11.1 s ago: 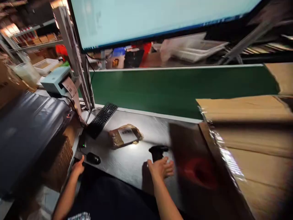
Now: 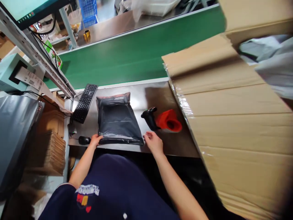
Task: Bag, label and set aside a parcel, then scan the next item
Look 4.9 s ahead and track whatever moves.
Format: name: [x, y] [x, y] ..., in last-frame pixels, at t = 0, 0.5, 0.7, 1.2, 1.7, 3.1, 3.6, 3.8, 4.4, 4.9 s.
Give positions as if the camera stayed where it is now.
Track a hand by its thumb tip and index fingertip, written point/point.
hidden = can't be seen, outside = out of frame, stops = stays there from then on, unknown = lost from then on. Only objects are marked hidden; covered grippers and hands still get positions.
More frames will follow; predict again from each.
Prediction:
dark grey mailer bag: [118, 120] [119, 119] [119, 118] [119, 118] [119, 118] [117, 119] [113, 117] [113, 119] [117, 121] [119, 121]
left hand: [104, 136]/[101, 138] [104, 142]/[104, 142] [105, 143]/[104, 142] [106, 141]/[102, 139] [108, 142]/[103, 142] [101, 143]/[99, 143] [95, 133]/[96, 125] [95, 131]/[100, 124] [97, 139]/[105, 134] [99, 120]/[99, 125]
right hand: [141, 135]/[142, 135] [102, 143]/[100, 143] [102, 142]/[102, 143] [105, 139]/[105, 139] [105, 139]/[104, 140] unknown

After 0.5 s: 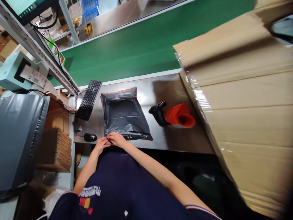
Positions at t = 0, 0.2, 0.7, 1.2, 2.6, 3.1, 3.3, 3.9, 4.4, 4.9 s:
dark grey mailer bag: [125, 116] [125, 114] [125, 114] [125, 114] [122, 115] [118, 113] [118, 115] [122, 117] [125, 117] [124, 113]
left hand: [110, 139]/[110, 139] [111, 140]/[110, 138] [112, 138]/[108, 136] [114, 138]/[109, 138] [107, 140]/[105, 140] [100, 130]/[101, 122] [101, 128]/[105, 121] [102, 136]/[111, 131] [105, 116]/[104, 122] [106, 110]/[107, 112]
right hand: [108, 139]/[105, 140] [108, 139]/[108, 140] [111, 136]/[110, 136] [111, 136]/[110, 136] unknown

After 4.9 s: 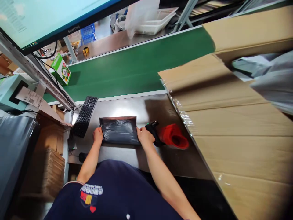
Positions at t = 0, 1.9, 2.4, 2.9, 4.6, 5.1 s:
dark grey mailer bag: [119, 131] [126, 134] [116, 130] [122, 130] hidden hidden
white shipping label: [31, 98] [83, 103] [123, 137] [120, 130] outside hidden
left hand: [101, 127]/[102, 129] [89, 112]/[89, 114] [117, 152]/[114, 150] [104, 133]/[104, 127] outside outside/[257, 218]
right hand: [138, 128]/[139, 130] [125, 138]/[118, 138] [126, 135]/[127, 136] [122, 134]/[124, 139] unknown

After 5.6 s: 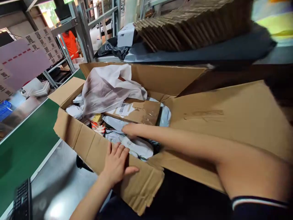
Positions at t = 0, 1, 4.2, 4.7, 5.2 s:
black barcode scanner: hidden hidden hidden [75, 171] outside
small white wrapped parcel: hidden [63, 173] outside outside [37, 216]
left hand: [137, 165]/[129, 147] [73, 173]/[74, 151] unknown

